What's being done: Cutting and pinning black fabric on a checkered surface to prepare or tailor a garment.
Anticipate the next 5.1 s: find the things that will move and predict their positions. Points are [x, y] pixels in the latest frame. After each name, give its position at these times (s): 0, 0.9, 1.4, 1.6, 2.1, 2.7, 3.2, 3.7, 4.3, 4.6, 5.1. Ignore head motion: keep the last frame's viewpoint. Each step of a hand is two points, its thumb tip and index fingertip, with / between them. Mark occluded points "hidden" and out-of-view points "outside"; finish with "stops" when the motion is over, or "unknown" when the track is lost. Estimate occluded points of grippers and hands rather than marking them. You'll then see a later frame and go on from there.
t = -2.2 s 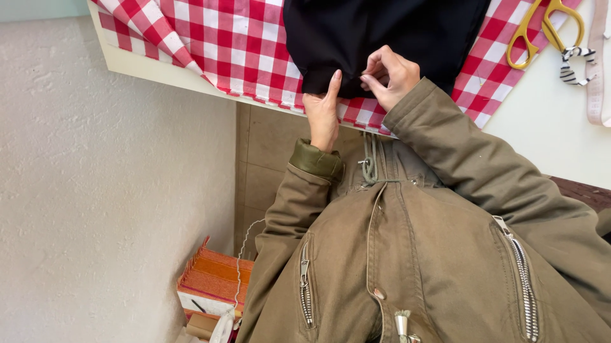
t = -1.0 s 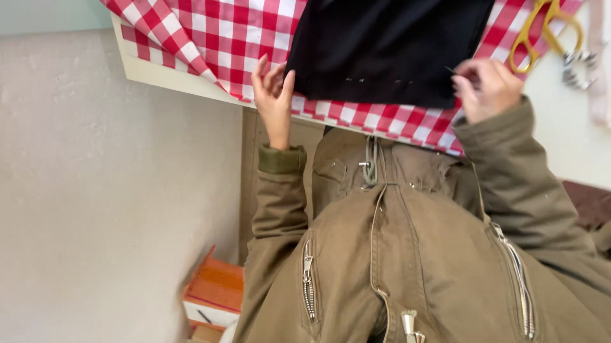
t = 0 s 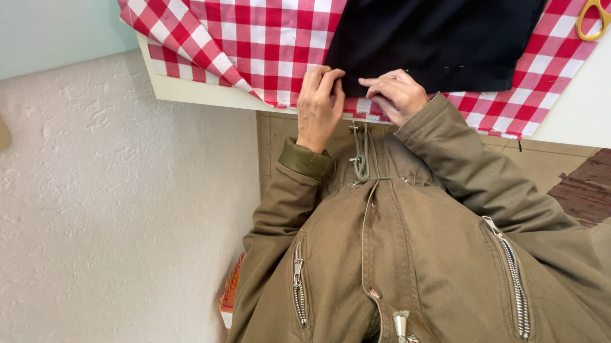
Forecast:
black fabric garment: [434, 40] [437, 39] [433, 39] [435, 37] [434, 38] [420, 43] [434, 36] [424, 33] [412, 29] [409, 43] [397, 47]
yellow-headed sewing pin: hidden [375, 79] [370, 73] [369, 74] [370, 76] [366, 65] stops
left hand: [339, 81]/[339, 73] [352, 79]/[335, 73] [350, 77]/[334, 84] [355, 78]/[342, 80] [354, 77]/[345, 71] [349, 85]/[345, 74] [368, 89]/[366, 73] unknown
right hand: [374, 100]/[372, 95] [374, 87]/[373, 81] [374, 79]/[375, 73] [372, 77]/[372, 73] [369, 78]/[371, 72] [433, 65]/[440, 59] [502, 59]/[511, 44] outside [462, 83]/[470, 72] [468, 87]/[480, 87] [473, 73]/[486, 70]

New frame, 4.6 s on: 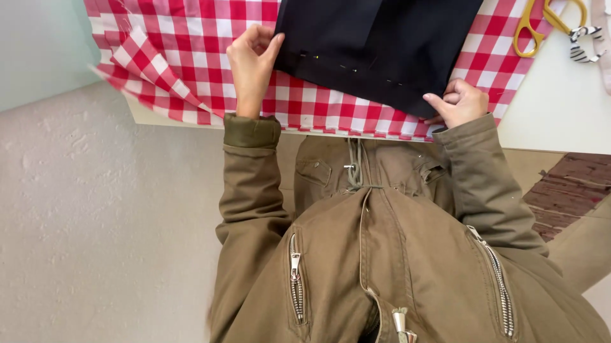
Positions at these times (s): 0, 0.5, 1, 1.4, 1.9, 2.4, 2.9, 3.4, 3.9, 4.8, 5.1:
black fabric garment: [374, 50] [359, 55] [357, 55] [363, 56] [370, 49] [376, 54] [379, 57] [368, 54] [360, 57] [368, 56] [380, 57]
left hand: [281, 36]/[276, 36] [286, 27]/[278, 26] [272, 43]/[267, 43] [275, 50]/[268, 51] [293, 59]/[286, 57] [291, 60]/[284, 57] [292, 45]/[286, 44] [284, 34]/[273, 29] [278, 12]/[270, 10] [367, 134]/[388, 96] [364, 134]/[371, 96]
right hand: [428, 95]/[438, 96] [431, 82]/[443, 80] [444, 81]/[451, 84] [451, 83]/[459, 82] [427, 89]/[426, 84] [427, 90]/[426, 85] [423, 89]/[421, 77] [461, 72]/[472, 64] [456, 52]/[471, 36] [412, 107]/[414, 96] [425, 109]/[429, 96]

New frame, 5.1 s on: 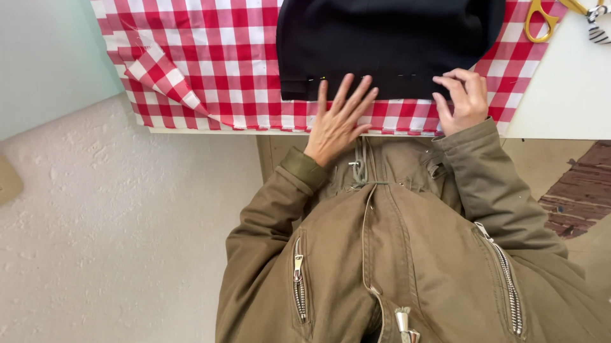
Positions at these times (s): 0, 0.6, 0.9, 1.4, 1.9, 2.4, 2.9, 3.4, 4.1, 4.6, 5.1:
black fabric garment: [384, 46] [407, 34] [407, 34] [407, 34] [405, 38] [418, 37] [422, 39] [422, 39] [426, 38] stops
yellow-handled scissors: [546, 17] [546, 17] outside outside [543, 164] [451, 160] [442, 155] [441, 156] [431, 157] [416, 158] [413, 160]
left hand: [373, 127]/[376, 87] [378, 95]/[350, 65] [397, 122]/[375, 104] [443, 115]/[443, 97] [447, 110]/[452, 108] [445, 121]/[454, 117] [443, 122]/[452, 119] [444, 123]/[451, 119] [445, 124]/[451, 117] [445, 125]/[452, 120] [446, 126]/[451, 122]
right hand: [435, 94]/[438, 80] outside outside outside [609, 172]/[593, 153] [536, 157]/[523, 135] [523, 153]/[525, 135] [525, 152]/[531, 138] [522, 150]/[530, 135] [510, 147]/[518, 131] [510, 148]/[517, 134]

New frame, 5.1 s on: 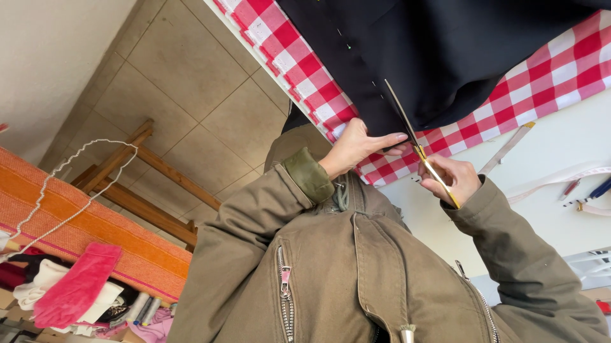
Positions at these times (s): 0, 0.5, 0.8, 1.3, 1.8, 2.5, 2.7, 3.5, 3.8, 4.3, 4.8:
black fabric garment: [420, 50] [421, 50] [421, 51] [426, 49] [427, 49] [428, 48] [430, 50] [433, 48] [435, 47] [438, 47] [440, 45]
yellow-handled scissors: [420, 152] [418, 148] [418, 148] [414, 144] [415, 144] [412, 139] [409, 133] [408, 131] [406, 125] stops
left hand: [402, 138]/[403, 137] [398, 138]/[386, 138] [380, 109]/[380, 104] [385, 111]/[385, 109] [388, 114]/[387, 116] [390, 118]/[389, 121] [390, 119]/[391, 118] [377, 95]/[379, 94] [379, 97]/[382, 94] [383, 99]/[385, 102] [385, 100]/[386, 102]
right hand: [418, 185]/[423, 176] [417, 180]/[425, 173] [417, 182]/[423, 174] [412, 177]/[418, 169] [411, 177]/[421, 173] [408, 172]/[418, 167] [407, 167]/[415, 158] [407, 163]/[413, 160] [403, 159]/[410, 151] [404, 155]/[412, 148] [404, 153]/[415, 150]

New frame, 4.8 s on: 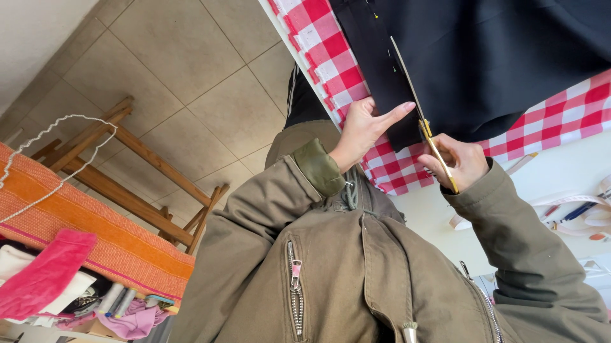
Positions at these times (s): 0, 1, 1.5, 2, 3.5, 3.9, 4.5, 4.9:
black fabric garment: [468, 57] [477, 52] [473, 49] [475, 46] [475, 35] [479, 35] [504, 33] [567, 39]
yellow-handled scissors: [425, 128] [419, 114] [416, 111] [416, 100] [403, 79] [404, 77] [410, 65] [445, 60]
left hand: [407, 106]/[406, 109] [394, 79]/[397, 73] [393, 79]/[395, 74] [394, 80]/[396, 75] [379, 66]/[378, 74] [383, 69]/[383, 75] [383, 72]/[387, 71] [388, 83]/[372, 99]
right hand: [419, 160]/[429, 157] [416, 148]/[421, 146] [416, 144]/[421, 145] [413, 137]/[426, 135] [408, 118]/[413, 120] [406, 117]/[414, 119] [400, 110]/[411, 110] [402, 108]/[413, 104]

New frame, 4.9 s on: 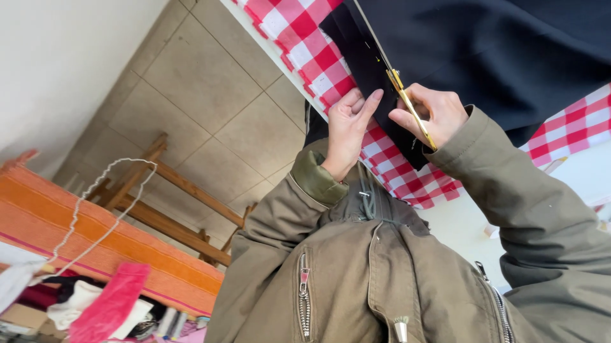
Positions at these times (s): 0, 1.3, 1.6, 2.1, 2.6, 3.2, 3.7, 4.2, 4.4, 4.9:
black fabric garment: [487, 52] [550, 85] [552, 91] [587, 97] stops
yellow-handled scissors: [394, 79] [510, 93] [523, 101] outside [554, 202] [571, 236] outside stops
pale pink measuring tape: [580, 193] [580, 193] [580, 193] [580, 193] [580, 193] [580, 193] [539, 186] outside stops
pinned black fabric strip: [374, 84] [382, 97] [378, 94] [388, 105] [416, 218] [460, 237] [471, 244] [470, 218] [495, 227] [481, 235]
left hand: [377, 94]/[364, 111] [385, 111]/[389, 106] [387, 112]/[392, 101] [379, 108]/[382, 100] [406, 235]/[411, 230] [451, 243]/[448, 242] [466, 253]/[468, 253] [467, 227]/[471, 222] [490, 234]/[488, 232] [481, 238]/[480, 235]
right hand: [392, 116]/[405, 111] [391, 114]/[406, 106] [390, 112]/[404, 107] [449, 125]/[448, 116] [477, 197]/[502, 198] [485, 218]/[507, 214] [432, 159]/[454, 144] [606, 311]/outside outside outside

